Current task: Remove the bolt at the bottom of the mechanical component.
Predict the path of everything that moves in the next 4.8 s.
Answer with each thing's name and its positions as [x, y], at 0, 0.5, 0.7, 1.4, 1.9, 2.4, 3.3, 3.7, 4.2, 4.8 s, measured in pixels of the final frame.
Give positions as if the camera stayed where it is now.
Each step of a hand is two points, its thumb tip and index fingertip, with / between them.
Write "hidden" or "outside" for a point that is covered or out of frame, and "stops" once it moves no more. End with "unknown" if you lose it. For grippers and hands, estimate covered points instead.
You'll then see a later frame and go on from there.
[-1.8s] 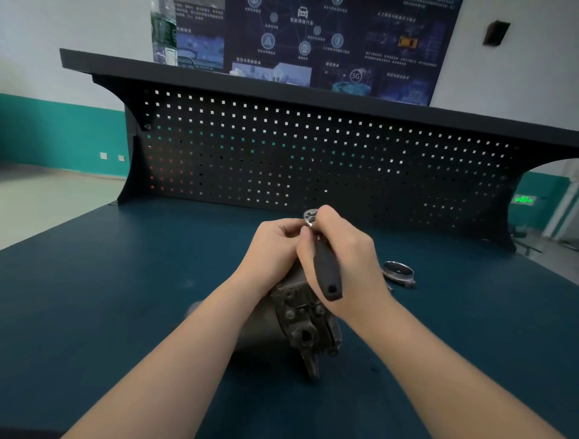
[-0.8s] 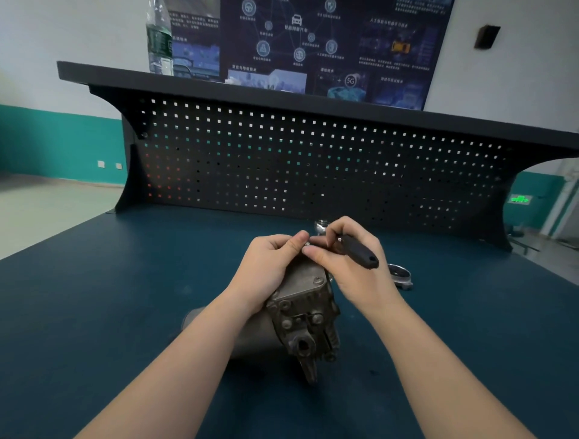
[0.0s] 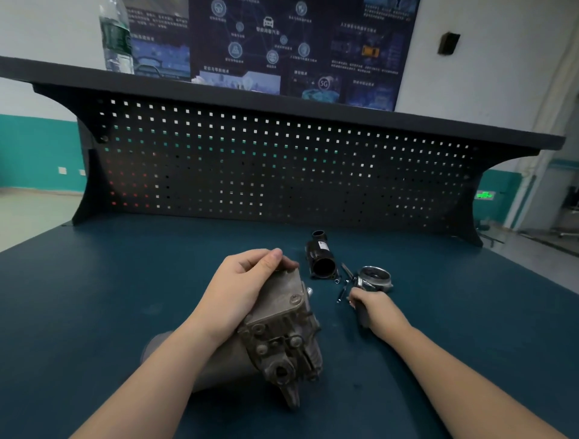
ratchet wrench with black handle: [360, 306] [411, 264] [397, 243] [308, 218] [313, 214] [334, 220] [378, 218] [373, 219] [380, 219] [383, 222]
grey metal mechanical component: [255, 342] [256, 345] [241, 325] [241, 321] [243, 321] [256, 323] [288, 335] [289, 336] [288, 329] [297, 320]
small silver bolt: [333, 291] [350, 302] stops
left hand: [282, 250]/[298, 266] [292, 325]/[294, 264] [294, 300]/[276, 244] [266, 253]/[220, 232] [270, 252]/[238, 227] [284, 264]/[262, 244] [329, 299]/[325, 260] [332, 301]/[331, 258] [340, 292]/[297, 238] [339, 271]/[332, 253]
right hand: [359, 316]/[354, 311] [401, 238]/[396, 247] [376, 225]/[386, 247] [298, 204]/[298, 213] [310, 198]/[306, 210] [324, 205]/[320, 218] [373, 198]/[371, 220] [363, 198]/[368, 220] [366, 200]/[370, 222] [355, 211]/[383, 228]

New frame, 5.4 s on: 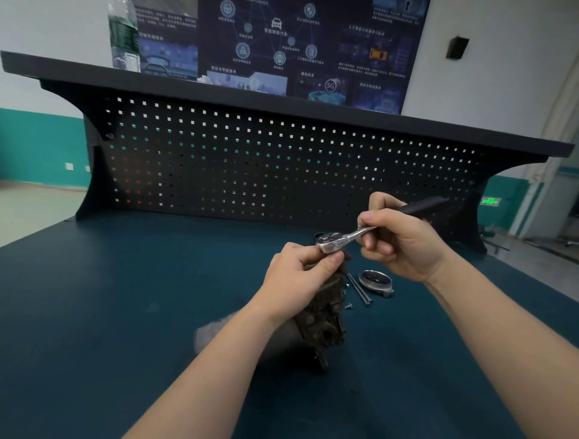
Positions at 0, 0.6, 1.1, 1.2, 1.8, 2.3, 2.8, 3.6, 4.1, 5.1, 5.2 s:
ratchet wrench with black handle: [382, 224] [382, 272] [391, 256] [392, 253] [402, 236] [392, 224] [395, 263] [419, 244] [419, 245] [418, 250] [417, 244]
grey metal mechanical component: [289, 326] [297, 323] [277, 333] [289, 333] [303, 331] [304, 334] [302, 333] [308, 337] [309, 337] [307, 336] [308, 340]
left hand: [341, 253]/[352, 255] [340, 256]/[352, 266] [324, 269]/[327, 282] [323, 269]/[329, 278] [348, 255]/[354, 243] [349, 252]/[353, 265] [351, 252]/[359, 255] [357, 265]/[364, 260] [357, 262]/[365, 267] [355, 261]/[364, 263] [360, 263]/[367, 261]
right hand: [360, 216]/[386, 226] [350, 241]/[367, 274] unknown

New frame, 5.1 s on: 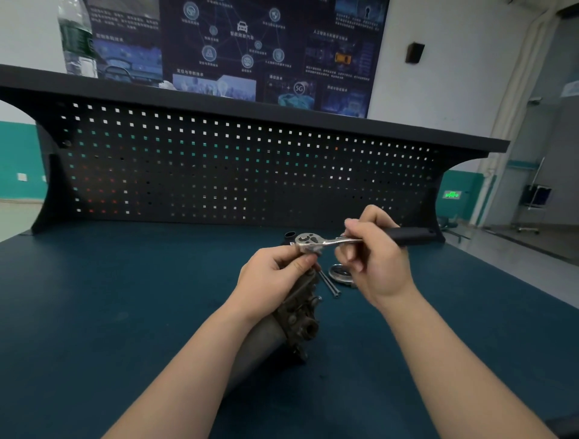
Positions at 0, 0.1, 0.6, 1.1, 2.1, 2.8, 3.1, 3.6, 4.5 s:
ratchet wrench with black handle: [365, 239] [366, 234] [361, 232] [354, 238] [356, 236] [336, 218] [341, 221] [367, 238] [367, 260]
left hand: [314, 254]/[323, 256] [318, 255]/[326, 253] [318, 252]/[326, 255] [318, 250]/[324, 252] [320, 257]/[332, 258] [316, 265]/[325, 268] [312, 260]/[326, 257] [319, 258]/[326, 266] [314, 259]/[328, 265]
right hand: [341, 222]/[368, 242] [347, 218]/[372, 232] [364, 205]/[378, 219] [346, 224]/[358, 236] [352, 216]/[357, 232] [320, 212]/[342, 218] [325, 212]/[350, 217] [338, 224]/[364, 244] [341, 229]/[350, 262]

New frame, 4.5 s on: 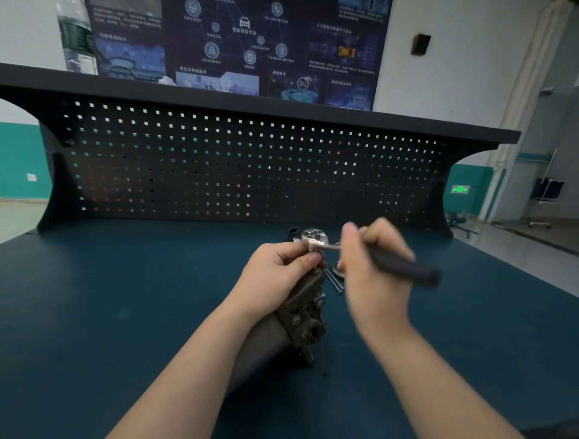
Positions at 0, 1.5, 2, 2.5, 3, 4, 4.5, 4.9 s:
ratchet wrench with black handle: [369, 255] [374, 234] [376, 234] [373, 235] [377, 253] [381, 246] [380, 249] [375, 233]
left hand: [315, 255]/[330, 261] [322, 255]/[331, 257] [323, 256]/[333, 255] [323, 255]/[331, 259] [333, 251]/[333, 266] [319, 255]/[333, 255] [318, 255]/[333, 255] [324, 256]/[336, 255]
right hand: [341, 223]/[351, 258] [359, 212]/[384, 238] [359, 211]/[385, 233] [342, 216]/[368, 243] [346, 226]/[366, 259] [357, 222]/[373, 253] [350, 221]/[365, 255] [358, 209]/[387, 235]

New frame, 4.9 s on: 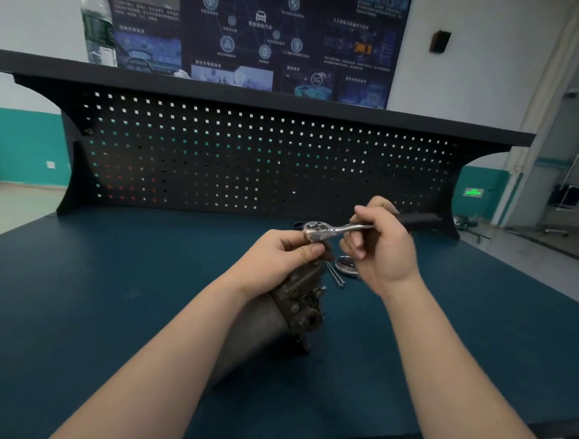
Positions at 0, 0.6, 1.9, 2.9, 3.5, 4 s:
ratchet wrench with black handle: [371, 225] [373, 229] [334, 277] [331, 283] [315, 286] [303, 281]
left hand: [323, 246]/[334, 245] [320, 242]/[330, 250] [325, 239]/[336, 255] [327, 243]/[329, 261] [318, 248]/[322, 268] [314, 251]/[309, 270]
right hand: [357, 203]/[382, 227] [354, 204]/[373, 231] [320, 240]/[326, 274] [321, 240]/[323, 276] [306, 246]/[313, 281] [301, 242]/[302, 272]

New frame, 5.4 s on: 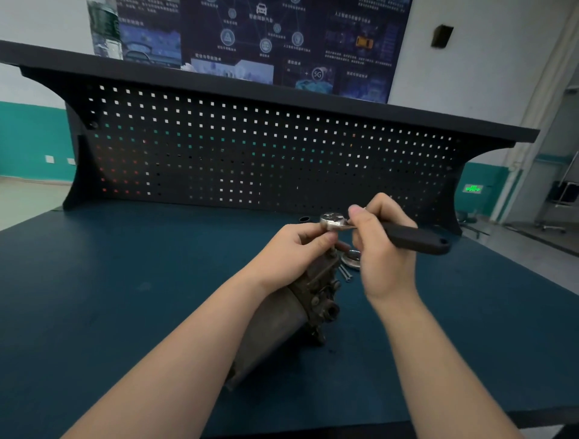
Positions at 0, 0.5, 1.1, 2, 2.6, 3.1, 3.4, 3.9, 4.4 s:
ratchet wrench with black handle: [384, 232] [390, 230] [382, 211] [306, 197] [287, 181] [281, 205] [296, 183] [275, 207] [299, 187]
grey metal mechanical component: [285, 314] [287, 313] [292, 312] [231, 275] [221, 260] [223, 259] [223, 263] [223, 267] [224, 268]
left hand: [335, 234]/[349, 239] [338, 235]/[343, 243] [349, 267]/[305, 224] [272, 246]/[257, 215] [258, 211]/[271, 200] [259, 210]/[263, 216] [256, 203]/[268, 207] [259, 206]/[266, 212] [259, 217]/[266, 218]
right hand: [350, 206]/[370, 236] [362, 201]/[369, 235] [367, 194]/[388, 211] [293, 180]/[306, 199] [274, 163]/[288, 180] [246, 173]/[266, 186] [275, 168]/[290, 187] [248, 180]/[262, 205] [284, 172]/[296, 193]

